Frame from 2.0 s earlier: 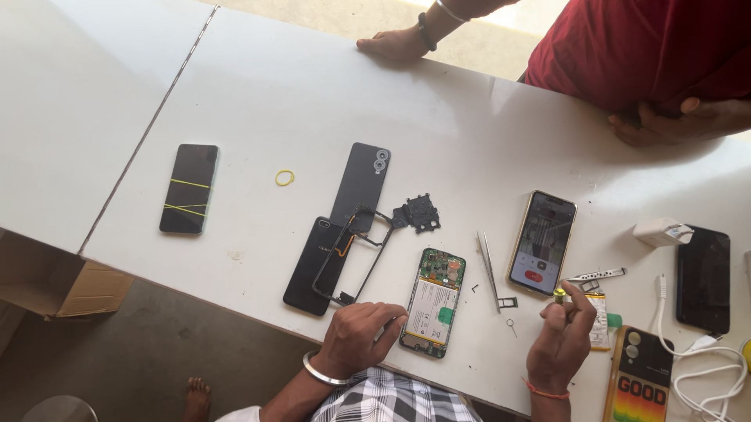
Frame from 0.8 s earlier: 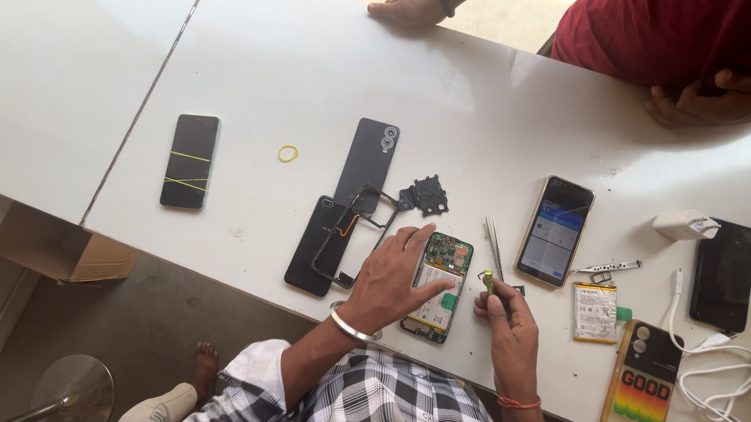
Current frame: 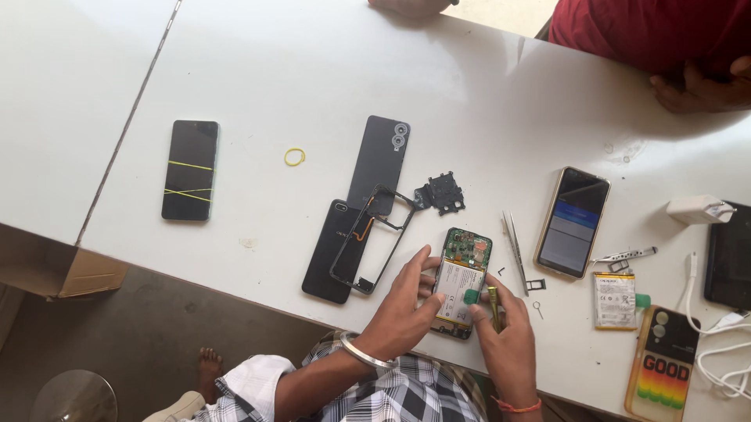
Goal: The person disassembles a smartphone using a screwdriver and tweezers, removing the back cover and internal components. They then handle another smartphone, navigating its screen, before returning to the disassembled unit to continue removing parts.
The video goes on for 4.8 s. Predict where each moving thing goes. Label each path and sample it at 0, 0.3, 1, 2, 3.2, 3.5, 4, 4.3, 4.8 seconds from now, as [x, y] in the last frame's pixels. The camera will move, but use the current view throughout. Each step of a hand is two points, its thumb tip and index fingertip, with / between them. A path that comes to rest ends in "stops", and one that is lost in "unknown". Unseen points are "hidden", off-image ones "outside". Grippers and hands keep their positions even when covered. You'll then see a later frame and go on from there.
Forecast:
yellow-green screwdriver: [494, 305] [516, 290] [475, 267] hidden [483, 267] [483, 266] [478, 265] hidden hidden
left hand: [443, 303]/[430, 247] [458, 342]/[463, 255] [452, 348]/[453, 253] [454, 351]/[453, 255] [454, 349]/[452, 248] [454, 349]/[453, 249] [454, 351]/[457, 252] [455, 349]/[456, 251] [455, 349]/[449, 251]
right hand: [475, 307]/[488, 276] [511, 311]/[527, 279] [477, 272]/[475, 257] [464, 277]/[476, 265] [481, 274]/[486, 260] [484, 268]/[488, 264] [483, 267]/[487, 263] [473, 275]/[478, 255] [473, 271]/[477, 267]

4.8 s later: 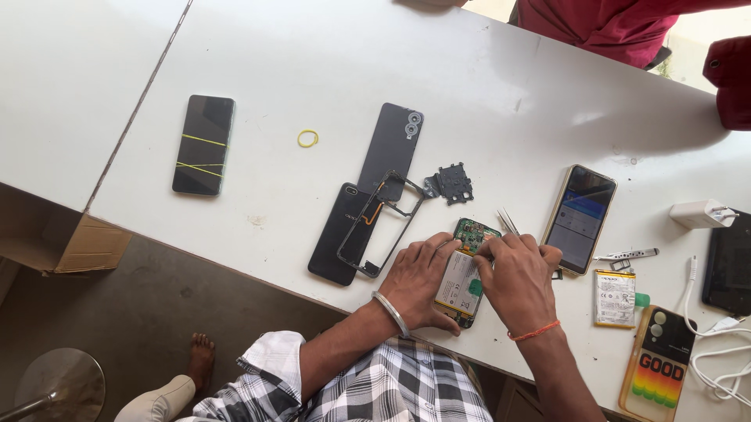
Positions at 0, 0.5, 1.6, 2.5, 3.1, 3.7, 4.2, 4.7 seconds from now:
left hand: [455, 337]/[456, 240] [455, 339]/[456, 241] [458, 336]/[456, 243] [457, 332]/[455, 240] [460, 337]/[457, 243] [459, 340]/[455, 243] [458, 338]/[466, 239] [460, 339]/[482, 244]
right hand: [477, 261]/[481, 258] [496, 251]/[495, 249] [471, 299]/[474, 281] [468, 281]/[489, 301] [491, 285]/[497, 295] stops

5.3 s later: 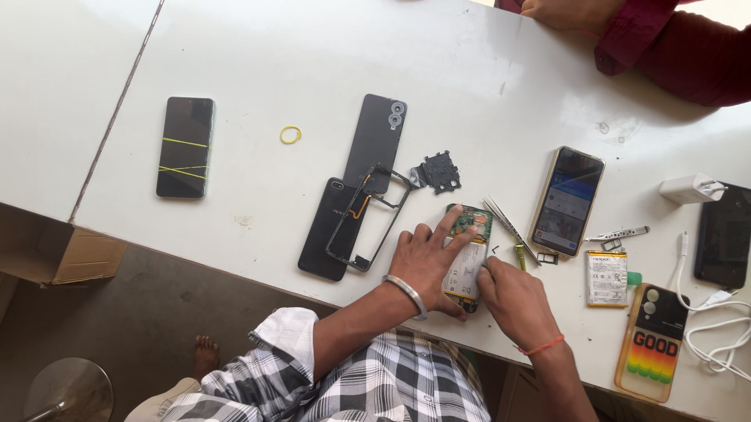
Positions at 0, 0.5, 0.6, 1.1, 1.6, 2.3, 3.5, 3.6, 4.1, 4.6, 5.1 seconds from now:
opened smartphone with exposed green circuit board and battery: [465, 258] [460, 255] [461, 255] [461, 253] [460, 253] [457, 259] [470, 250] [478, 259] [491, 272] stops
left hand: [457, 326]/[469, 230] [476, 323]/[473, 225] [477, 320]/[474, 225] [479, 321]/[475, 226] [477, 321]/[473, 222] [465, 311]/[443, 227] [481, 279]/[467, 278] [485, 289]/[471, 286] [499, 302]/[476, 294] [504, 311]/[485, 308] [495, 303]/[475, 309]
right hand: [480, 271]/[487, 280] [474, 265]/[483, 279] [475, 263]/[482, 278] [474, 264]/[480, 277] [475, 262]/[479, 275] [478, 276]/[470, 300] [485, 275]/[466, 255] [494, 282]/[470, 248] [558, 279]/[491, 231] [558, 278]/[495, 233] [555, 283]/[484, 239]

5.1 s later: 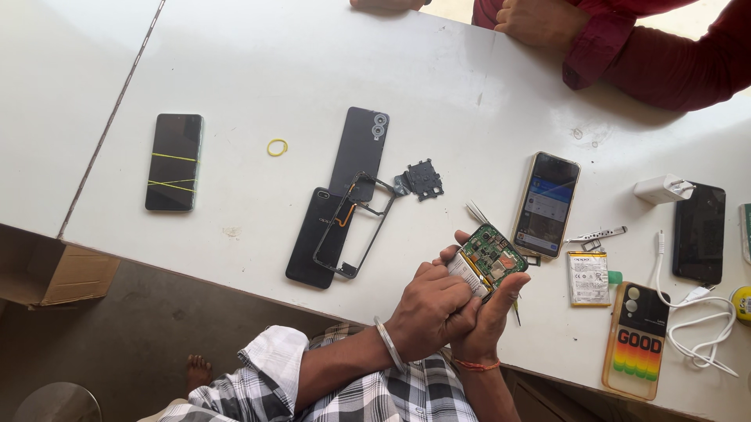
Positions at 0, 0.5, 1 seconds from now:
right hand: [532, 280]/[466, 242] [530, 270]/[469, 237] [522, 258]/[464, 234]

